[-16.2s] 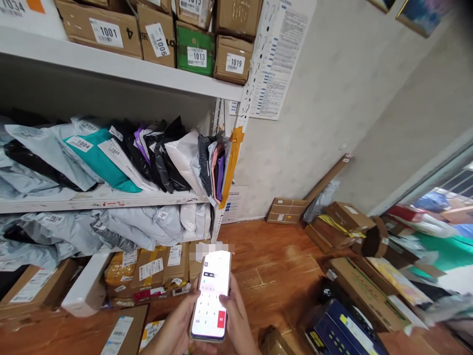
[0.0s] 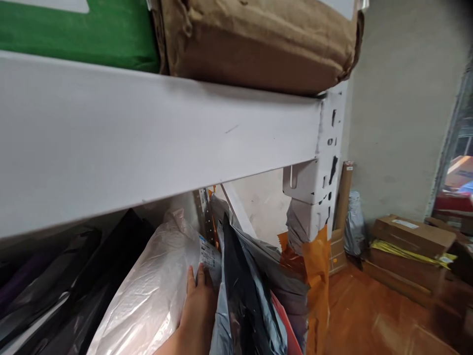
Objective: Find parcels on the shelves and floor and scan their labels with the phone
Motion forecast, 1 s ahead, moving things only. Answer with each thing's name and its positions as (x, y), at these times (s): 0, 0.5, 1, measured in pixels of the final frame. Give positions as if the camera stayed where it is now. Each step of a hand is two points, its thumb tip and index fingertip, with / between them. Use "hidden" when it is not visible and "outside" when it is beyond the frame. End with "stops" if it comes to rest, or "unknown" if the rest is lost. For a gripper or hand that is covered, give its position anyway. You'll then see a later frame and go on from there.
white plastic mailer: (152, 291) (143, 305) outside
left hand: (209, 290)/(215, 278) (220, 265)/(223, 272) unknown

